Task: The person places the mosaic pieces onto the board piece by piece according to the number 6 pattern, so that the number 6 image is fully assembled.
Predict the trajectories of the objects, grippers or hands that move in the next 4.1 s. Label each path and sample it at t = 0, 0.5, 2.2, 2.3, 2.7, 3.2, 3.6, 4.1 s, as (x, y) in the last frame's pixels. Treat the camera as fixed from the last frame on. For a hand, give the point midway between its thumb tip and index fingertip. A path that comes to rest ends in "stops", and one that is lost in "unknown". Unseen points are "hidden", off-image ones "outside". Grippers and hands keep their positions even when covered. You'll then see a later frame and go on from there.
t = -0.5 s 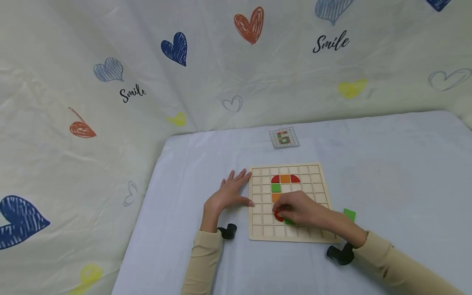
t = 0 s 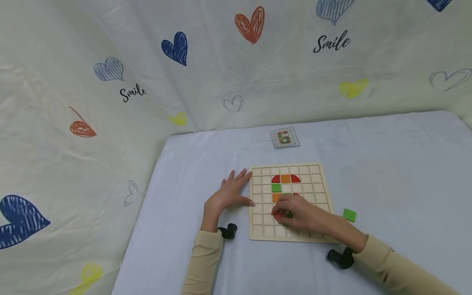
green square mosaic piece: (350, 215) (350, 215) (352, 215) (352, 215) (352, 215) (339, 211) (322, 205) (306, 202)
right hand: (282, 220) (286, 217) (355, 217) (355, 217) (354, 218) (344, 213) (328, 207) (312, 206)

